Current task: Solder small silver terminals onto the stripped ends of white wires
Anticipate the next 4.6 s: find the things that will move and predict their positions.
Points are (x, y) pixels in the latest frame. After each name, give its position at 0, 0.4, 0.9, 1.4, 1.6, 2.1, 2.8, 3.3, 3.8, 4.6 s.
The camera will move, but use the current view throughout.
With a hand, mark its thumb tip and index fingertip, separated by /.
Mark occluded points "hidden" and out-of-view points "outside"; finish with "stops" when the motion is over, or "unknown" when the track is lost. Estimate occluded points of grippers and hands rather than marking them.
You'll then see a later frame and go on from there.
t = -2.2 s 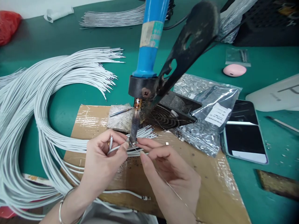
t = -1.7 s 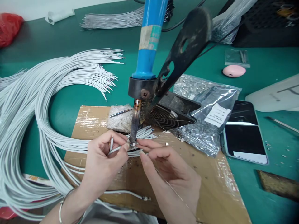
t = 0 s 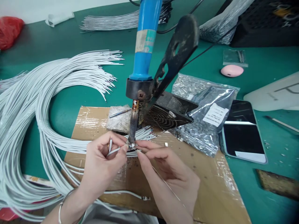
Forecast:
thin silver solder wire: (167, 185) (167, 186) (166, 184) (166, 183) (166, 184) (162, 184) (174, 173) (175, 206) (175, 209) (187, 166)
white wire with silver terminal: (114, 151) (114, 151) (114, 151) (114, 151) (114, 151) (114, 151) (115, 163) (131, 177) (131, 178) (129, 194)
white wire: (110, 145) (111, 145) (111, 145) (111, 146) (111, 145) (110, 146) (114, 157) (120, 179) (120, 181) (124, 176)
small silver terminal: (166, 144) (166, 144) (166, 144) (166, 144) (166, 144) (166, 144) (166, 144) (166, 144) (166, 144) (168, 151)
left hand: (130, 147)/(127, 152) (129, 147)/(127, 152) (127, 145)/(126, 152) (128, 144)/(127, 151) (128, 145)/(127, 151) (126, 145)/(126, 152) (128, 154)/(127, 163) (135, 177)/(132, 181) (135, 179)/(130, 184) (132, 175)/(135, 177)
right hand: (140, 151)/(142, 160) (140, 152)/(142, 161) (139, 152)/(140, 160) (140, 152)/(141, 160) (139, 152)/(139, 159) (139, 154)/(139, 159) (173, 159)/(153, 166) (144, 166)/(146, 187) (144, 167)/(144, 186) (168, 152)/(173, 157)

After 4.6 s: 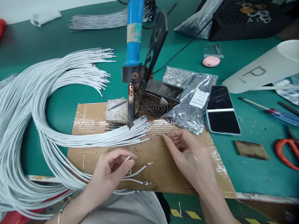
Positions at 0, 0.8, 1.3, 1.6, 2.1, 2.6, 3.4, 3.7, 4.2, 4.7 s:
thin silver solder wire: (180, 144) (183, 166) (167, 168) (165, 170) (167, 171) (166, 173) (167, 176) (170, 184) (168, 171) (170, 174)
small silver terminal: (164, 135) (150, 151) (133, 155) (132, 155) (132, 156) (132, 156) (134, 163) hidden hidden hidden
left hand: (133, 158)/(136, 160) (145, 182)/(147, 193) (128, 150)/(126, 161) (130, 149)/(125, 161) (131, 153)/(125, 163) (132, 152)/(125, 163) (134, 159)/(126, 166) (136, 168)/(131, 174) (133, 155)/(129, 162) (131, 159)/(131, 166)
right hand: (164, 135)/(168, 139) (149, 148)/(149, 153) (135, 153)/(131, 154) (134, 155)/(129, 152) (134, 154)/(130, 153) (134, 156)/(129, 155) (135, 160)/(130, 163) (140, 168)/(135, 176) (138, 157)/(135, 157) (138, 159)/(136, 165)

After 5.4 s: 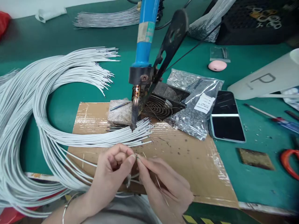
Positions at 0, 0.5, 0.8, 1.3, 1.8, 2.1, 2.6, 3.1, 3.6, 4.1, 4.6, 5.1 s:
thin silver solder wire: (158, 183) (165, 173) (166, 174) (169, 173) (175, 176) (175, 176) (178, 179) (175, 175) (172, 171) (166, 164) (169, 163) (169, 163)
white wire: (127, 161) (121, 164) (121, 166) (121, 164) (122, 164) (122, 165) (122, 164) (122, 159) (118, 147) (117, 141) stops
small silver terminal: hidden hidden hidden (144, 158) (146, 157) (141, 158) (140, 159) (143, 155) (135, 139) (135, 134) stops
left hand: (136, 152)/(133, 161) (135, 155)/(131, 162) (136, 156)/(130, 162) (133, 152)/(131, 159) (133, 157)/(134, 163) (134, 158)/(134, 164) (136, 160)/(135, 165) (134, 153)/(133, 159) (131, 140)/(128, 145) (130, 134)/(127, 139) stops
right hand: (140, 164)/(135, 159) (142, 158)/(139, 160) (142, 159)/(139, 162) (146, 154)/(144, 157) (148, 154)/(146, 157) (145, 156)/(143, 157) (144, 158)/(140, 158) (159, 152)/(145, 146) (158, 145)/(156, 158) (144, 140)/(147, 150) (146, 138)/(149, 149) (146, 138)/(149, 150)

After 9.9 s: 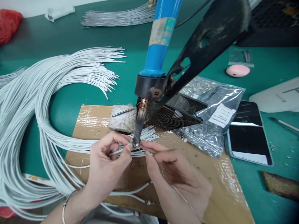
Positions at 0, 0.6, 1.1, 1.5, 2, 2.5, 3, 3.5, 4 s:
white wire: (118, 152) (118, 152) (117, 152) (117, 152) (118, 153) (118, 152) (117, 153) (117, 153) (117, 158)
small silver terminal: (137, 146) (137, 145) (137, 146) (136, 146) (137, 146) (137, 146) (137, 146) (136, 147) (137, 153)
left hand: (132, 146)/(129, 150) (131, 147)/(129, 150) (132, 147)/(129, 151) (130, 147)/(129, 152) (131, 146)/(130, 152) (131, 144)/(130, 152) (131, 144)/(131, 152) (130, 144)/(129, 152) (130, 151)/(129, 160)
right hand: (146, 153)/(149, 166) (146, 153)/(149, 166) (145, 153)/(149, 165) (145, 153)/(147, 165) (146, 152)/(149, 165) (145, 153)/(148, 164) (145, 153)/(147, 162) (145, 152)/(146, 163) (169, 155)/(172, 163)

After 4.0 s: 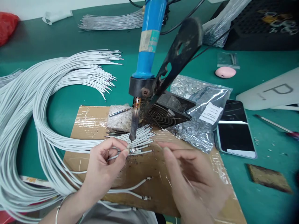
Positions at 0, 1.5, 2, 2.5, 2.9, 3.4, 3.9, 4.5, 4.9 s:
thin silver solder wire: hidden hidden (207, 184) (203, 174) (180, 200) (170, 194) (168, 193) (170, 196) (176, 205)
white wire: hidden (115, 155) (117, 162) (125, 213) (131, 173) (132, 179) (132, 176) (134, 179) (132, 185)
left hand: (127, 148)/(126, 157) (93, 154)/(96, 153) (96, 159)/(101, 165) outside/(137, 213) (136, 169)/(132, 176) (141, 178)/(136, 188) (138, 171)/(133, 186) (138, 174)/(137, 190) (141, 182)/(133, 196)

